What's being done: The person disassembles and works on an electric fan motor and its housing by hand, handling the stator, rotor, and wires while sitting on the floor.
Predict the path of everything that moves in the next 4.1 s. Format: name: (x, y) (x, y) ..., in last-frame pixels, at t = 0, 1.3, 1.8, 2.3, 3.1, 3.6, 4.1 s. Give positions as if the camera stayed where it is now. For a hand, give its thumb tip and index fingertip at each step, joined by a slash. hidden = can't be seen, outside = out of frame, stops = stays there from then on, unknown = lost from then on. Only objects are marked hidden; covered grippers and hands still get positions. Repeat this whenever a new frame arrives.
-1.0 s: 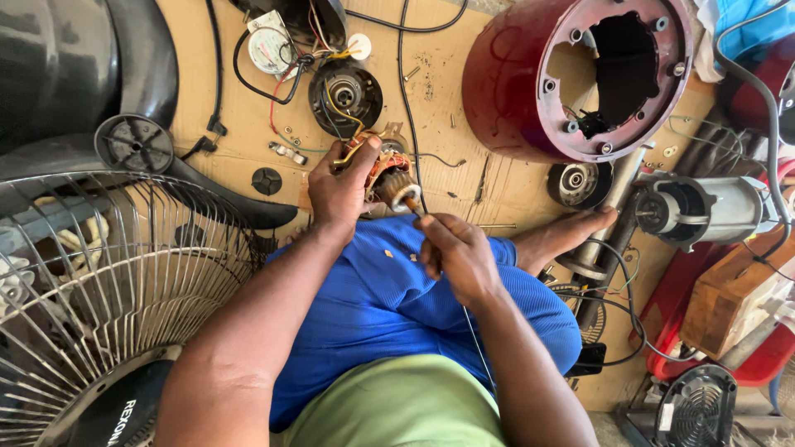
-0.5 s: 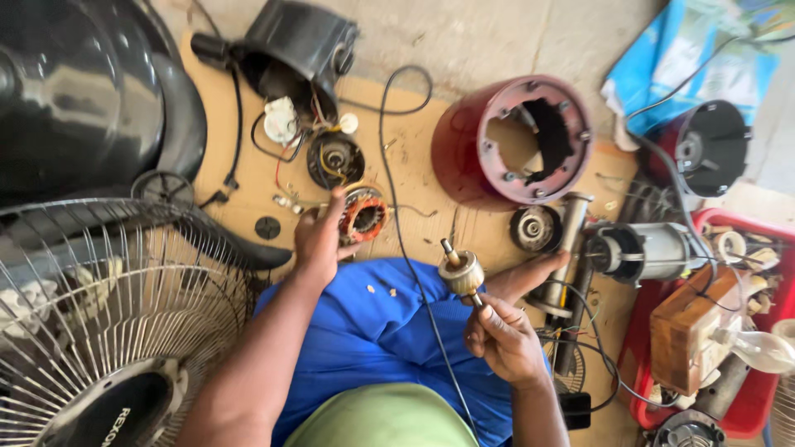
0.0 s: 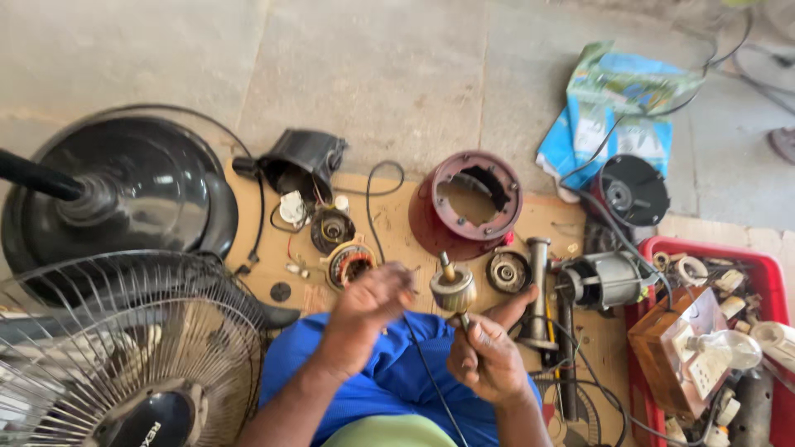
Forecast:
metal rotor with shaft: (453, 288) (469, 332) (474, 342) (470, 344) (470, 345) (475, 345) (414, 295)
black round motor end cap with wires: (332, 230) (332, 230) (329, 231) (325, 236) (325, 239) (322, 243) (317, 234)
left hand: (404, 300)/(401, 268) (307, 241)/(295, 241) (335, 238)/(327, 231) (324, 253)/(323, 245) (315, 232)/(330, 231) (349, 266)/(319, 239) (312, 234)/(321, 241)
right hand: (479, 326)/(457, 330) (492, 334)/(470, 330) (497, 341)/(466, 336) (494, 344)/(469, 335) (490, 356)/(471, 340) (494, 355)/(475, 337) (422, 300)/(417, 292)

